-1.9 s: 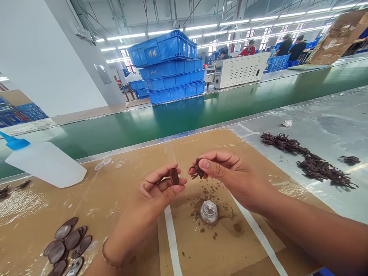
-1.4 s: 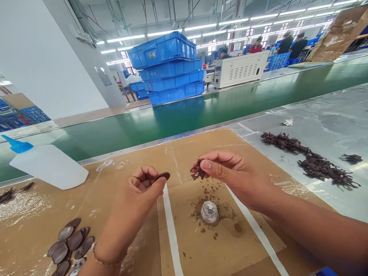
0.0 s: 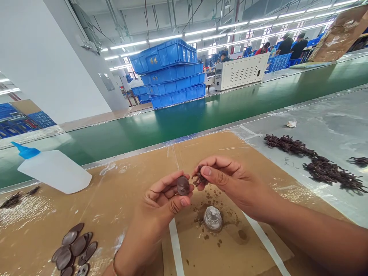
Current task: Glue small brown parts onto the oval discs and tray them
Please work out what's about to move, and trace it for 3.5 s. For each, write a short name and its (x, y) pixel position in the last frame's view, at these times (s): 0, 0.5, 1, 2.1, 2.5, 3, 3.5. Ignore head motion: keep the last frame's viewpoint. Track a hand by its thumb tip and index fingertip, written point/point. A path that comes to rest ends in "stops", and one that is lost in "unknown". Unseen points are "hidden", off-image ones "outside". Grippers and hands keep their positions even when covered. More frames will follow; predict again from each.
brown oval disc: (183, 186) (188, 192) (188, 192) (190, 195) (193, 195) stops
small brown legged part: (200, 177) (195, 187) (192, 190) stops
left hand: (190, 195)/(182, 173) (196, 202)/(189, 177) (193, 202)/(188, 180) (197, 205)/(192, 185) (200, 205)/(193, 186) (202, 206)/(193, 186) (199, 207)/(193, 186)
right hand: (202, 171)/(197, 177) (197, 186)/(192, 189) (195, 191)/(193, 191) (193, 198)/(195, 199) (193, 199)/(197, 198) (192, 196)/(196, 200) (192, 193)/(195, 200)

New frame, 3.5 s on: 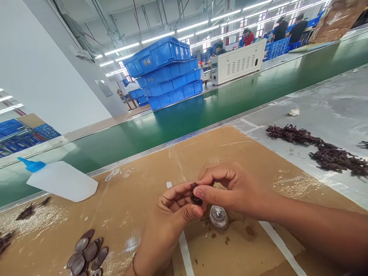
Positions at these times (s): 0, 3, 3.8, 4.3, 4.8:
small brown legged part: hidden hidden hidden (273, 131) (196, 140)
right hand: (194, 194)/(198, 200) outside (328, 149)/(312, 149) (279, 124)/(272, 126) (198, 145)/(198, 149)

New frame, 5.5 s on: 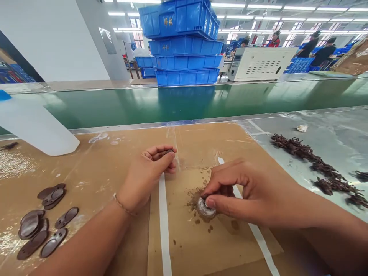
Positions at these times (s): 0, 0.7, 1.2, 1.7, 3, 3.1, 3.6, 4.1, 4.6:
brown oval disc: (171, 153) (167, 151) (167, 150) (173, 145) (180, 151) (180, 153) (195, 161) (197, 165) (199, 164)
small brown legged part: (206, 199) (205, 198) (204, 199) (217, 168) (202, 162) (206, 154) (208, 154) (205, 156) (202, 160)
left hand: (178, 152)/(175, 150) (176, 152)/(167, 149) (178, 152)/(167, 144) (183, 152)/(172, 141) (188, 158)/(179, 146) (189, 158)/(179, 146) (203, 173)/(193, 153) (205, 177)/(196, 156) (205, 178)/(197, 156)
right hand: (211, 202)/(208, 209) (211, 203)/(212, 210) (211, 204)/(211, 209) (212, 164)/(214, 171) (200, 161)/(201, 167) (201, 158)/(202, 165) (207, 152)/(202, 154) (207, 153)/(203, 156) (206, 159)/(202, 160)

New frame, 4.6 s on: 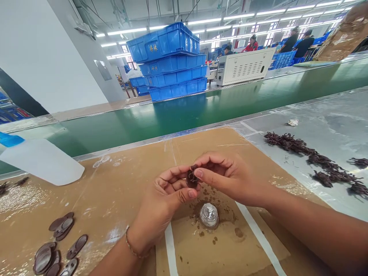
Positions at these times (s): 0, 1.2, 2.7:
left hand: (199, 191)/(191, 170) (198, 191)/(191, 173) (199, 205)/(186, 171)
right hand: (196, 174)/(194, 174) (193, 180)/(198, 188) (194, 183)/(195, 185)

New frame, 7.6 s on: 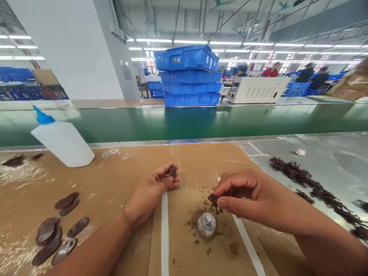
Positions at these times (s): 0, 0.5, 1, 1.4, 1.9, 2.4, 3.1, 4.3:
brown oval disc: (173, 172) (177, 175) (178, 177) (178, 176) (178, 177) (187, 181) (189, 183) (189, 185)
small brown legged part: (215, 202) (205, 216) (203, 218) (203, 218) (207, 207) (214, 192) (208, 202) (207, 204)
left hand: (178, 176)/(175, 165) (182, 182)/(180, 169) (184, 183)/(181, 169) (184, 183)/(181, 169) (184, 184)/(179, 169) (193, 189)/(189, 171) (195, 192)/(191, 174) (196, 192)/(191, 175)
right hand: (215, 202)/(214, 205) (209, 220)/(211, 226) (206, 224)/(210, 227) (207, 223)/(212, 227) (206, 207)/(213, 211) (211, 194)/(218, 190) (209, 206)/(213, 208) (208, 210)/(212, 212)

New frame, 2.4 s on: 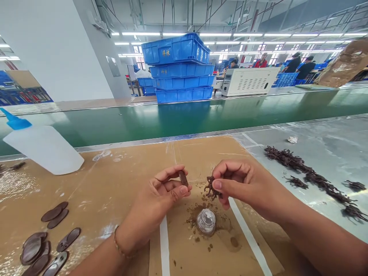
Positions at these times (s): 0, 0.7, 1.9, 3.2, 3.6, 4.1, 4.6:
brown oval disc: (183, 179) (186, 181) (186, 182) (193, 187) (197, 189) stops
small brown legged part: (212, 188) (206, 198) (205, 200) (209, 179) (207, 183) (202, 188) (203, 192)
left hand: (190, 187)/(185, 168) (192, 190)/(187, 170) (193, 190)/(188, 171) (197, 198)/(194, 176) (199, 201)/(200, 177) (199, 198)/(197, 177) (201, 200)/(199, 181)
right hand: (208, 191)/(215, 185) (208, 202)/(212, 204) (206, 206)/(211, 208) (209, 178)/(212, 179) (207, 185)/(210, 184) (205, 196)/(207, 190) (205, 196)/(207, 193)

